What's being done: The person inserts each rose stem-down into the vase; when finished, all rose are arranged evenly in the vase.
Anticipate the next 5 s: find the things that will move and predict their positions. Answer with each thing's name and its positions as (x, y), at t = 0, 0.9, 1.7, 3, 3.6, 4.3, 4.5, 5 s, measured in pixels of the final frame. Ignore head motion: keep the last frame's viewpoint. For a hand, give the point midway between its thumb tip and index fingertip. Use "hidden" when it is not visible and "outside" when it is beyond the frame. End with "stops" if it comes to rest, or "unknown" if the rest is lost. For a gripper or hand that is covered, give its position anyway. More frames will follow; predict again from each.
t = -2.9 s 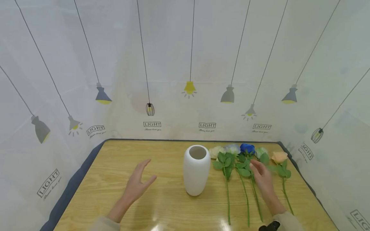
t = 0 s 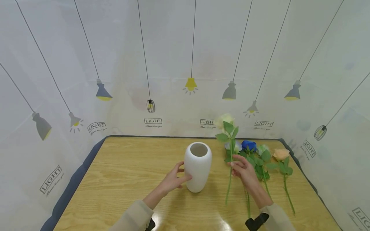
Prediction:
cream rose: (231, 142) (258, 125) (228, 111) (190, 135) (194, 142) stops
right hand: (230, 157) (241, 133) (217, 130) (202, 149) (218, 143) (235, 156) (239, 159) (246, 168)

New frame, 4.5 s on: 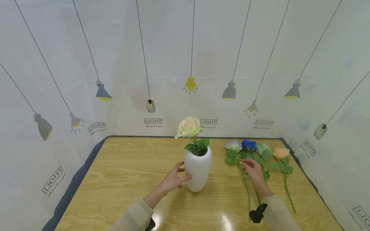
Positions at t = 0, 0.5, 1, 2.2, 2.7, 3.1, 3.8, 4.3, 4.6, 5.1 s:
pale blue rose: (238, 164) (238, 164) (239, 165) (238, 151) (246, 128) (260, 118) (243, 108) (207, 118) (204, 122) (202, 135)
right hand: (239, 158) (246, 167) (244, 174) (236, 162) (236, 145) (242, 133) (227, 127) (206, 141) (206, 146) (206, 145)

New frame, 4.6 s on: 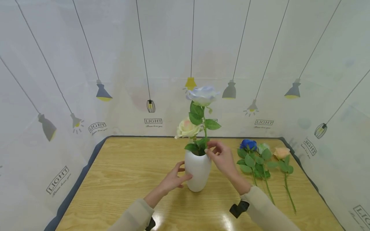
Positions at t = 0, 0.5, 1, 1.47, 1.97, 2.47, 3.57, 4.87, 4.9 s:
pale blue rose: (204, 122) (202, 135) stops
right hand: (206, 146) (206, 145) (209, 137) (202, 137) (205, 138) (226, 144) (255, 165) (245, 174) (244, 173)

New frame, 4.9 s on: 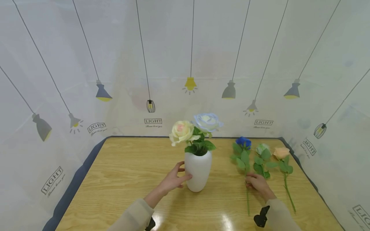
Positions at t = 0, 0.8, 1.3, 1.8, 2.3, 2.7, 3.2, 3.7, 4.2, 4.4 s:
dark blue rose: (245, 162) (241, 139) (248, 130) (260, 123) (249, 112) (210, 124) (187, 136) (187, 142) stops
right hand: (244, 173) (236, 155) (231, 146) (236, 132) (223, 133) (206, 143) (202, 153) (203, 147) (188, 140) (187, 140)

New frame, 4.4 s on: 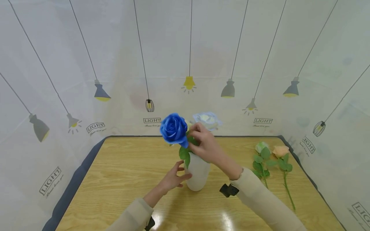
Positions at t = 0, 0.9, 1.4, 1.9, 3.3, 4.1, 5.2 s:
dark blue rose: (185, 142) (190, 149) (192, 145) stops
light green rose: (262, 166) (262, 166) (262, 166) (262, 166) (262, 166) (258, 156) (250, 131)
right hand: (186, 140) (194, 147) (216, 137) (235, 145) (262, 175) (253, 163) (240, 141)

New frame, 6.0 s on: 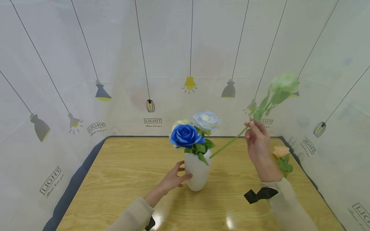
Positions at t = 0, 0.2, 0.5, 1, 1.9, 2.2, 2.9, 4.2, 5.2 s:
light green rose: (260, 112) (262, 110) (257, 108) (230, 115) (223, 129) (224, 129) (223, 123) (214, 135) (213, 133)
right hand: (248, 121) (249, 119) (241, 119) (215, 135) (214, 143) (225, 135) (222, 123) (210, 140) (210, 137)

